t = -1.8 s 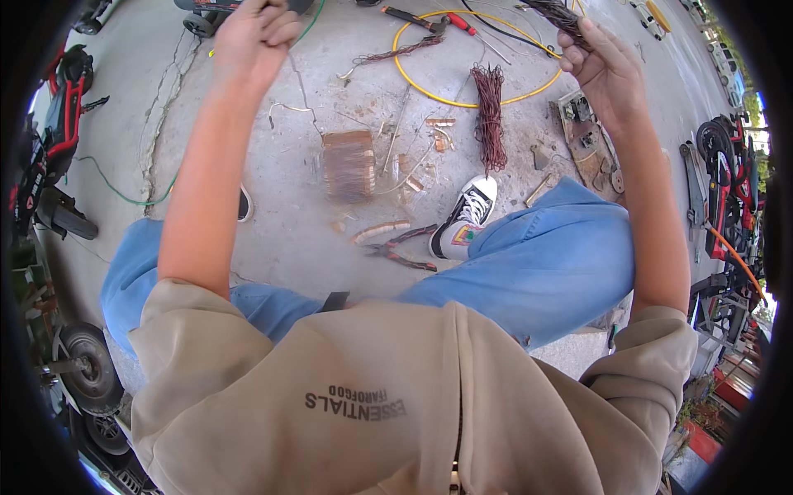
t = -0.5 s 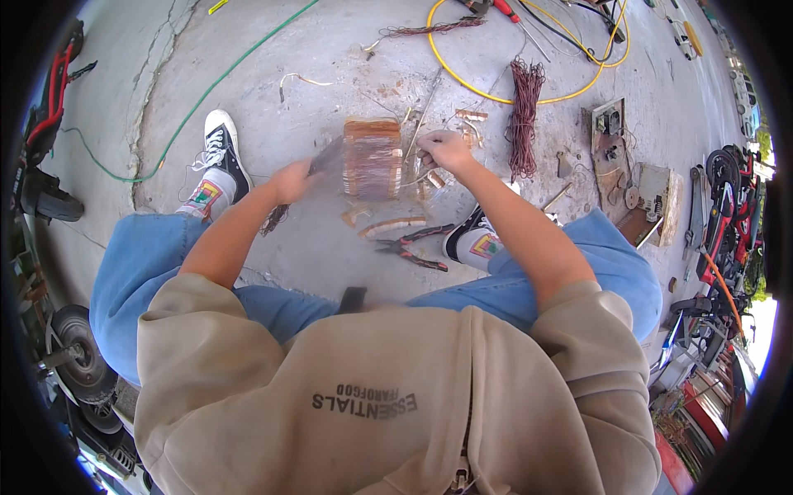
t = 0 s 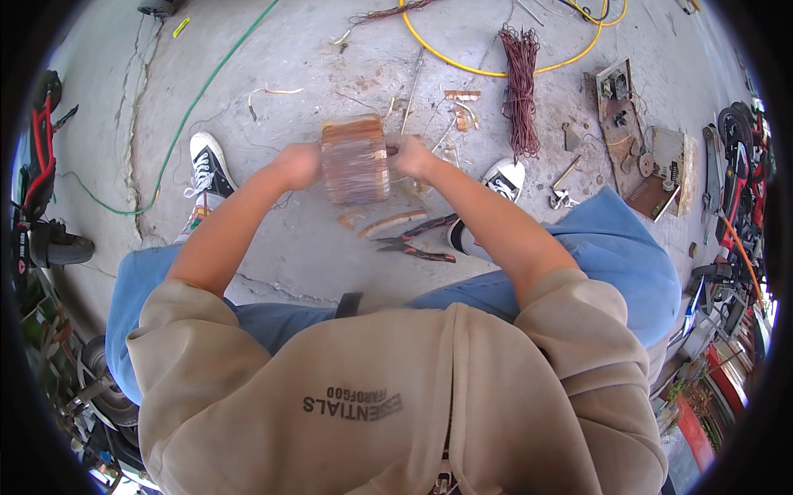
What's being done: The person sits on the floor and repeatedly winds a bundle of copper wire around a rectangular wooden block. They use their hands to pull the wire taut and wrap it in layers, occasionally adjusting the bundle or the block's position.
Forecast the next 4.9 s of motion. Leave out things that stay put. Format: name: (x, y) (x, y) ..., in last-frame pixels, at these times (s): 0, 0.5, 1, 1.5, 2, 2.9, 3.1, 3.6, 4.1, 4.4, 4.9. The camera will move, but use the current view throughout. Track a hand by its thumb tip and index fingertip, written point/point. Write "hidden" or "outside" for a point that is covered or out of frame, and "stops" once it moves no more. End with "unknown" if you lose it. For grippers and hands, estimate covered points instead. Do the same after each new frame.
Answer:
dark copper wire bundle: (320, 158) (315, 167) (456, 121) (666, 62) (224, 148) (320, 142) (202, 144) (224, 149) (294, 141) (240, 157) (233, 151)
left hand: (313, 171)/(313, 164) (314, 181)/(313, 168) (330, 125)/(327, 99) (416, 44)/(428, 77) unknown
right hand: (376, 164)/(369, 151) (383, 159)/(380, 149) (486, 122)/(488, 117) (680, 100)/(666, 79) (363, 164)/(345, 149) (351, 170)/(334, 118) (370, 127)/(366, 129) (420, 50)/(439, 52) outside/(163, 36) (273, 15)/(292, 38) (320, 110)/(323, 126)

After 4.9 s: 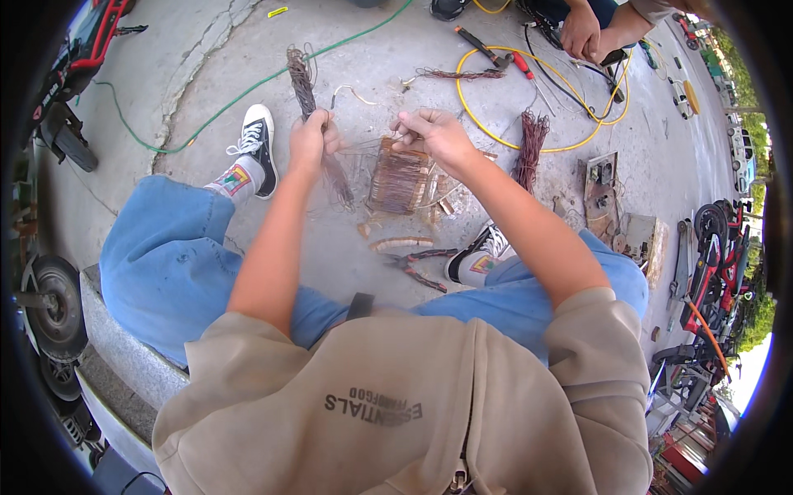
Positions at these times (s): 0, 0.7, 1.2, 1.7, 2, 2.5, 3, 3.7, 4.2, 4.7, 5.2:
dark copper wire bundle: (313, 121) (322, 159) (335, 175) (360, 178) (364, 174) (429, 180) (524, 172) (678, 153) (569, 110) (414, 87) (312, 114)
left hand: (325, 116)/(324, 126) (338, 169)/(329, 155) (331, 189)/(324, 177) (346, 187)/(347, 175) (371, 181)/(364, 169) (364, 182)/(365, 173) (379, 132)/(370, 118) (422, 123)/(415, 147) outside outside (339, 119)/(335, 121)
right hand: (400, 118)/(396, 131) (389, 104)/(386, 113) (433, 177)/(431, 178) (414, 187)/(408, 176) (413, 190)/(411, 179) (435, 172)/(434, 174) (549, 166)/(544, 172) (674, 126)/(670, 134) (553, 101)/(560, 101) (390, 71)/(398, 84) (395, 64)/(396, 69)

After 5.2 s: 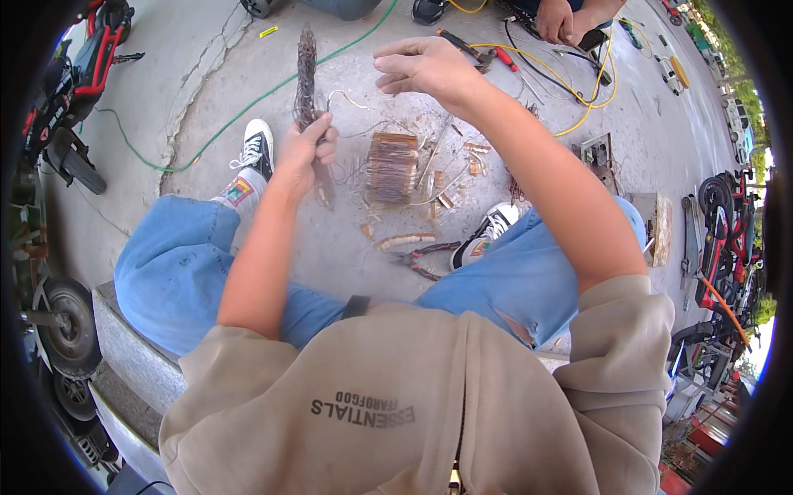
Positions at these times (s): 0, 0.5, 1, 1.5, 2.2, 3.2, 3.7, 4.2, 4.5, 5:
dark copper wire bundle: (309, 118) (331, 176) (366, 175) (358, 189) (364, 182) (362, 182) (362, 174) (448, 171) (434, 163) (401, 147)
left hand: (334, 120)/(331, 123) (327, 169)/(323, 182) (375, 174)/(371, 170) (356, 139)/(372, 159) (361, 179)/(356, 172) (366, 184)/(365, 182) (369, 162)/(365, 166) (369, 136)/(364, 137) (387, 159)/(379, 150) (409, 143)/(400, 113)
right hand: (378, 63)/(381, 69) (433, 151)/(435, 156) (419, 172)/(422, 174) (419, 179)/(415, 182) (414, 179)/(408, 181) (403, 187)/(399, 184) (407, 182)/(402, 180) (458, 162)/(460, 168) (431, 170)/(443, 178) (399, 125)/(401, 116)

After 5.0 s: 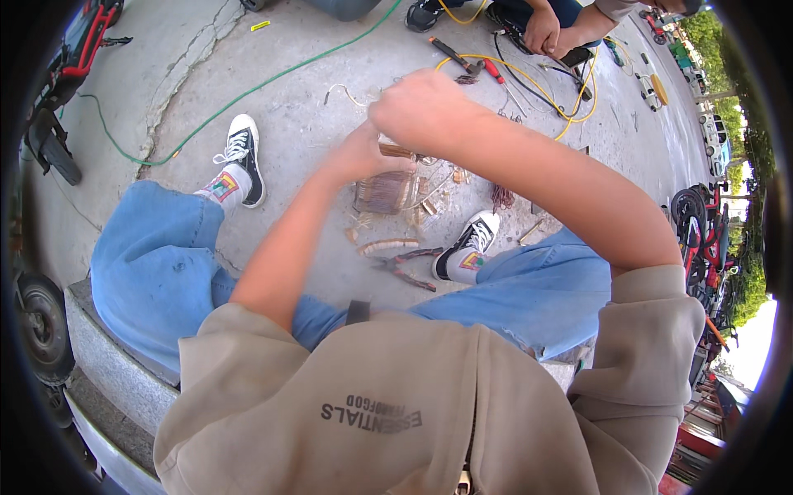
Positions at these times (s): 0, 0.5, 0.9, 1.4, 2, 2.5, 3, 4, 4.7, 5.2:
dark copper wire bundle: (394, 151) (345, 122) (350, 120) (322, 133) (327, 134) (319, 184) (332, 155) (355, 183) (350, 192) (384, 187)
left hand: (403, 148)/(394, 118) (350, 101)/(362, 107) (355, 97)/(367, 113) (317, 110)/(339, 127) (345, 135)/(343, 137) (334, 182)/(327, 187) (345, 169)/(330, 180) (346, 195)/(337, 194) (360, 196)/(365, 186) (346, 196)/(336, 195)
right hand: (400, 129)/(401, 120) (418, 162)/(424, 162) (488, 96)/(489, 108) (392, 13)/(401, 12) (341, 80)/(340, 90) (439, 165)/(436, 174) (386, 153)/(414, 160) (413, 147)/(400, 161) (394, 182)/(390, 185) (416, 165)/(420, 172)

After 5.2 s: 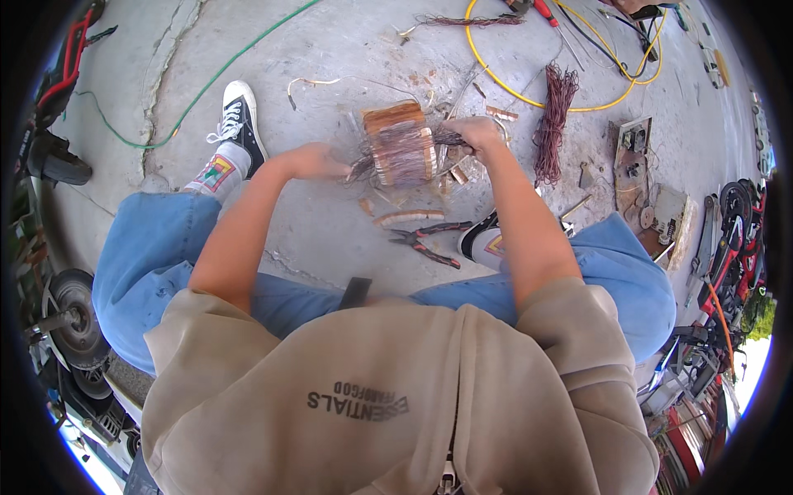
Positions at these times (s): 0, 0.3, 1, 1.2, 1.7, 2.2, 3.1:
dark copper wire bundle: (403, 150) (443, 137) (464, 110) (478, 122) hidden hidden (657, 237)
left hand: (355, 166)/(347, 160) (364, 155)/(354, 161) (408, 135)/(387, 98) (429, 161)/(406, 104) (463, 144)/(438, 75) (507, 8)/(501, 37) (424, 119)/(412, 74)
right hand: (443, 122)/(447, 130) (454, 106)/(439, 118) (442, 96)/(426, 107) (527, 102)/(522, 101) unknown

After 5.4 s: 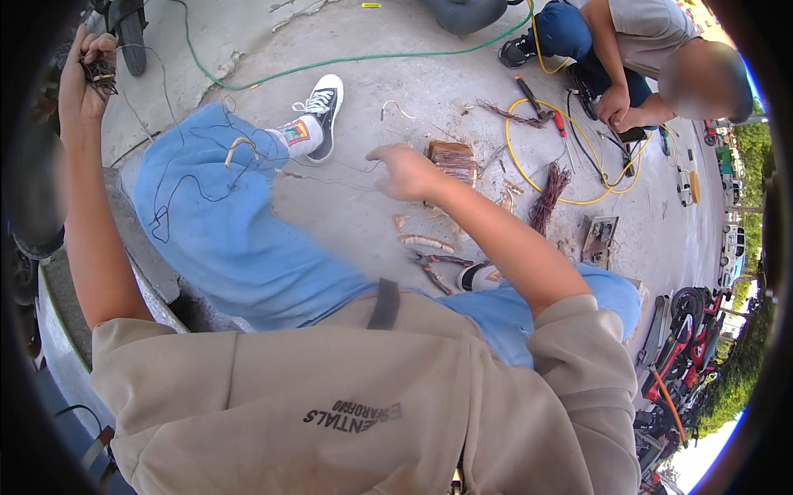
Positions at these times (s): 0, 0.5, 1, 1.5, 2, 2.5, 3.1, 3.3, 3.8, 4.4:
dark copper wire bundle: (99, 72) (195, 27) (360, 12) (508, 50) outside outside outside outside outside (466, 110)
right hand: (374, 176)/(370, 160) (524, 77)/(530, 91) (562, 52)/(566, 73) (573, 76)/(556, 117) (605, 179)/(614, 212) (466, 191)/(480, 166) (339, 144)/(335, 130) (432, 137)/(419, 133) (370, 139)/(373, 134) (480, 69)/(493, 77)

